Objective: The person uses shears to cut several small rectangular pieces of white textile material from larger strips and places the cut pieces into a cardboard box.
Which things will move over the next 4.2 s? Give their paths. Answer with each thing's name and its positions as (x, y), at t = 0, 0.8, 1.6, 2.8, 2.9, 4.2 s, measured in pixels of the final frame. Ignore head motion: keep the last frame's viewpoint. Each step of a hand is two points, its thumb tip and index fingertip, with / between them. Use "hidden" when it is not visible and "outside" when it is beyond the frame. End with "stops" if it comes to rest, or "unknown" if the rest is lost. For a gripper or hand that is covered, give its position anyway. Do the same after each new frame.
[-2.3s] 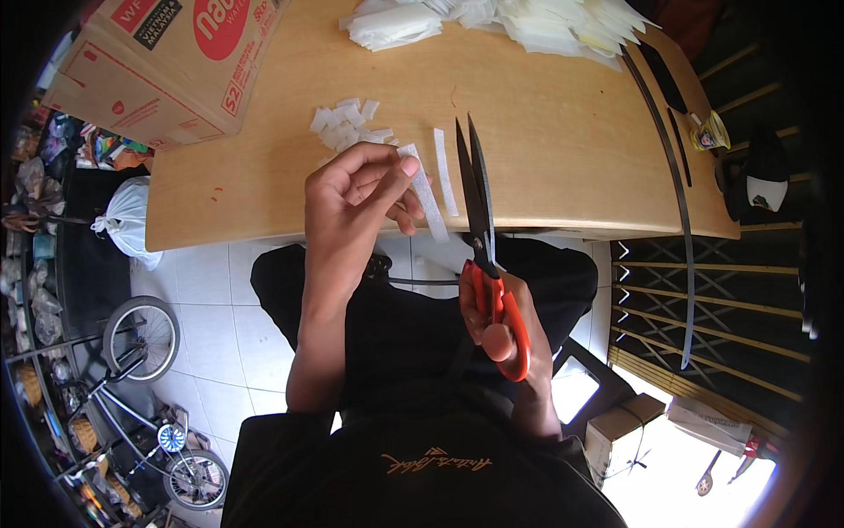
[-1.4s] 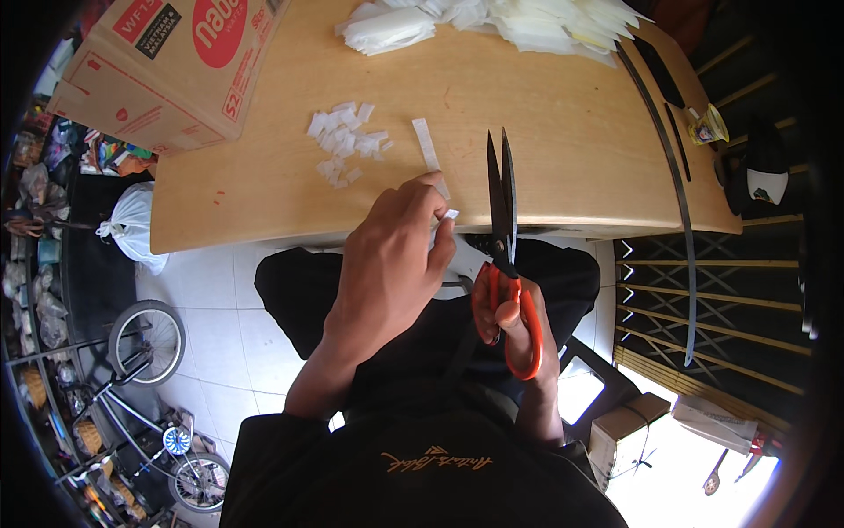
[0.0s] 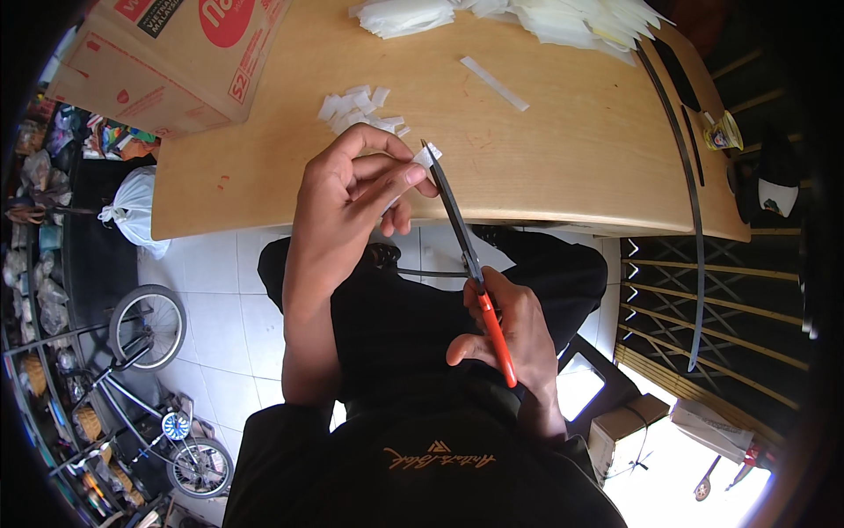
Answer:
orange-handled shears: (476, 275) (434, 257) stops
narrow white textile strip: (425, 157) (368, 170) (369, 168) (372, 175) (372, 175) (370, 166)
left hand: (418, 166)/(411, 160) (359, 171)/(362, 173) (361, 172)/(359, 168) (369, 181)/(364, 173) (370, 182)/(365, 174) (366, 174)/(357, 168)
right hand: (436, 364)/(479, 308) (401, 298)/(457, 287) (395, 347)/(446, 286) (396, 343)/(447, 288) (395, 339)/(447, 287) (395, 344)/(443, 295)

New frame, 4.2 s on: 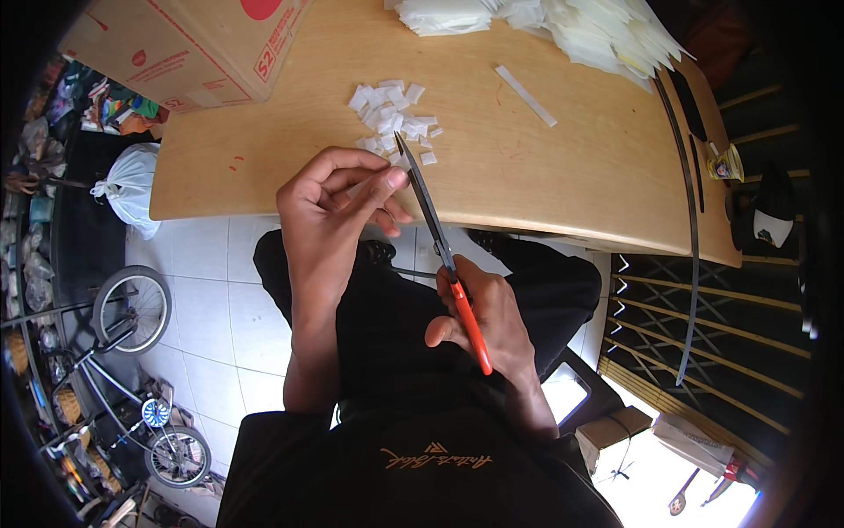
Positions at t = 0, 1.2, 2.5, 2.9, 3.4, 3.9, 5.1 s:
left hand: (397, 171)/(386, 164) (381, 166)/(380, 157) (390, 166)/(390, 156) (405, 173)/(402, 165) (403, 171)/(403, 161) (387, 166)/(390, 150) (406, 174)/(404, 170)
right hand: (410, 346)/(455, 298) (418, 352)/(458, 298) (423, 357)/(456, 297) (412, 325)/(454, 288) (416, 296)/(457, 290) (418, 346)/(458, 305) (405, 332)/(452, 291)

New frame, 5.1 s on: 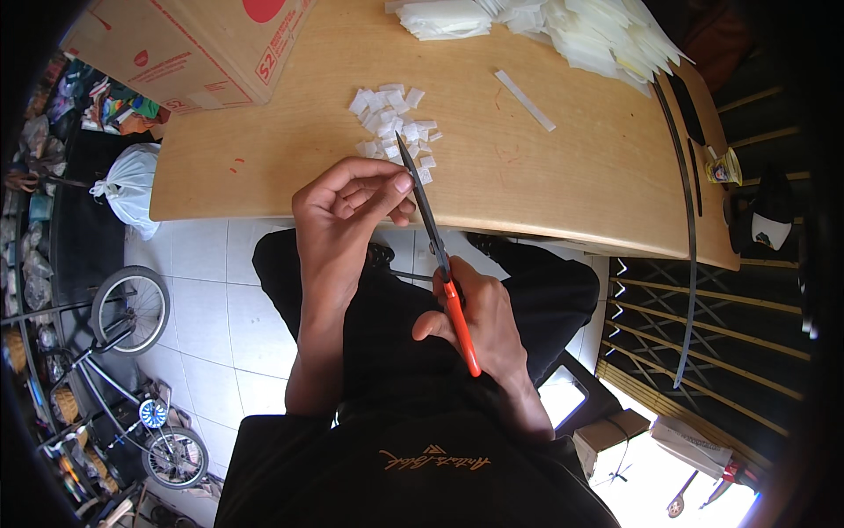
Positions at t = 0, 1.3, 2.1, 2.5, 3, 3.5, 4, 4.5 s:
orange-handled shears: (444, 267) (549, 285) (487, 287) (443, 269) (453, 265) (437, 276) (436, 269) (449, 280)
narrow white textile strip: (525, 100) (537, 111) (473, 184) (393, 193) (380, 184) (384, 179) (393, 191) (382, 176)
left hand: (405, 178)/(404, 174) (512, 100)/(519, 92) (435, 181)/(431, 175) (373, 191)/(372, 186) (370, 182)/(368, 180) (371, 177)/(370, 177) (380, 188)/(378, 181) (366, 179)/(367, 172)
right hand: (403, 334)/(450, 294) (541, 315)/(519, 322) (457, 369)/(481, 309) (409, 329)/(449, 300) (415, 347)/(456, 307) (401, 364)/(445, 300) (396, 330)/(446, 296) (420, 371)/(449, 311)

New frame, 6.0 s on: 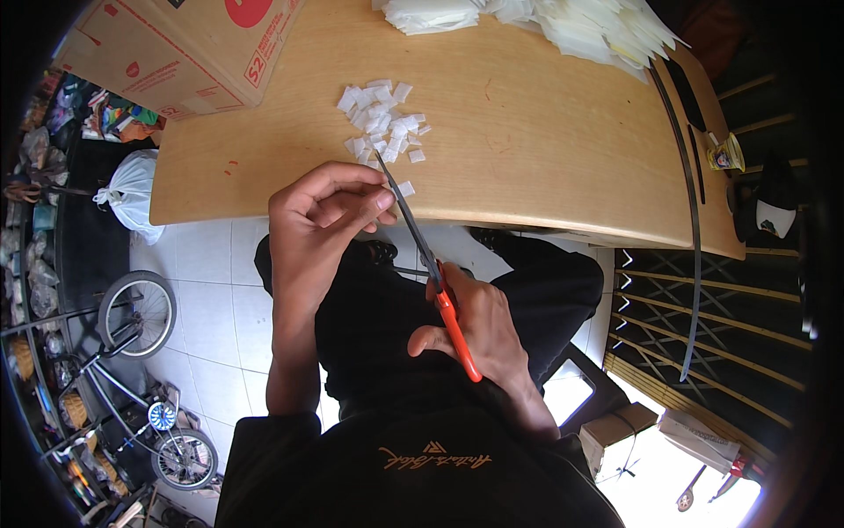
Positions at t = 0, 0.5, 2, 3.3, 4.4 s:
narrow white textile strip: (393, 193) (399, 192) (376, 191) (372, 179) (396, 188)
left hand: (384, 194)/(380, 182) (391, 195)/(386, 187) (369, 190)/(369, 178) (362, 178)/(363, 166) (388, 190)/(385, 184)
right hand: (400, 355)/(444, 299) (400, 317)/(448, 293) (408, 334)/(455, 303) (413, 367)/(453, 313) (389, 330)/(442, 283)

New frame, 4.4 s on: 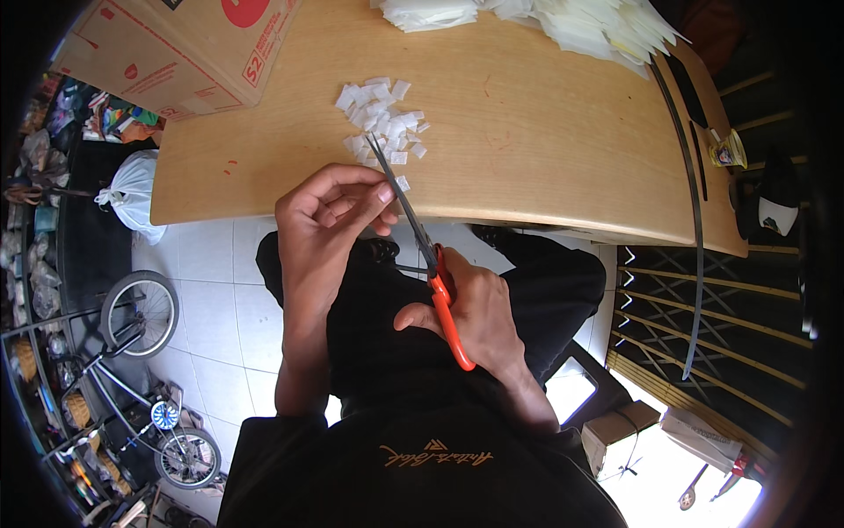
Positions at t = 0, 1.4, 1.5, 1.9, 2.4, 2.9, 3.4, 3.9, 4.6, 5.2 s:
orange-handled shears: (430, 264) (516, 275) (520, 278) (555, 291) (559, 292) (557, 271) (547, 256) (545, 250) (601, 149) (638, 182)
folded white textile piece with frayed tail: hidden hidden hidden (432, 9) (435, 7) outside outside outside (549, 119) (583, 179)
small stack of folded white textile: (429, 13) (429, 13) (429, 13) (429, 18) (436, 18) (455, 6) stops
left hand: (387, 188)/(385, 181) (424, 85)/(421, 75) (411, 29)/(406, 21) (422, 6)/outside (423, 3)/outside outside outside outside (530, 118)/(517, 108) (564, 212)/(555, 173)
right hand: (389, 328)/(443, 281) (506, 309)/(494, 311) (509, 311)/(498, 313) (548, 314)/(527, 319) (551, 310)/(531, 321) (545, 287)/(527, 307) (531, 268)/(519, 294) (537, 258)/(527, 291) (560, 149)/(548, 176) (591, 173)/(584, 204)

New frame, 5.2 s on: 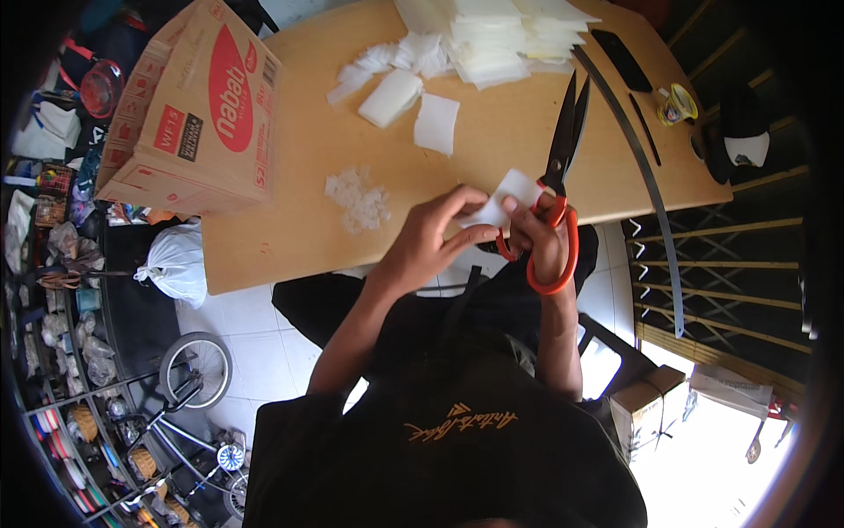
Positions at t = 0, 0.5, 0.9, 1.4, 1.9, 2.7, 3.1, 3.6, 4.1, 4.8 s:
orange-handled shears: (553, 187) (588, 198) (604, 206) (621, 211) (686, 259) (726, 370) (718, 453) (670, 293) (564, 205) (567, 204)
folded white textile piece with frayed tail: (504, 202) (529, 195) (543, 191) (563, 189) (653, 222) (717, 331) (737, 406) (625, 265) (494, 221) (498, 206)
thin white textile rectangle: (437, 123) (437, 123) (437, 123) (437, 123) (437, 123) (428, 80) (416, 77) (406, 91) stops
left hand: (492, 232)/(481, 204) (448, 190)/(454, 183) (428, 156)/(438, 146) (430, 143)/(426, 137) (423, 125)/(423, 121) (418, 97)/(419, 96) (409, 95)/(414, 92) (547, 217)/(544, 195) (416, 250)/(421, 246) (396, 176)/(386, 172)
right hand: (507, 196)/(512, 219) (550, 187)/(548, 216) (567, 192)/(565, 220) (590, 192)/(585, 223) (679, 232)/(662, 245) (728, 356)/(721, 347) (731, 426)/(722, 424) (650, 276)/(637, 287) (518, 209)/(516, 225) (521, 203)/(525, 221)

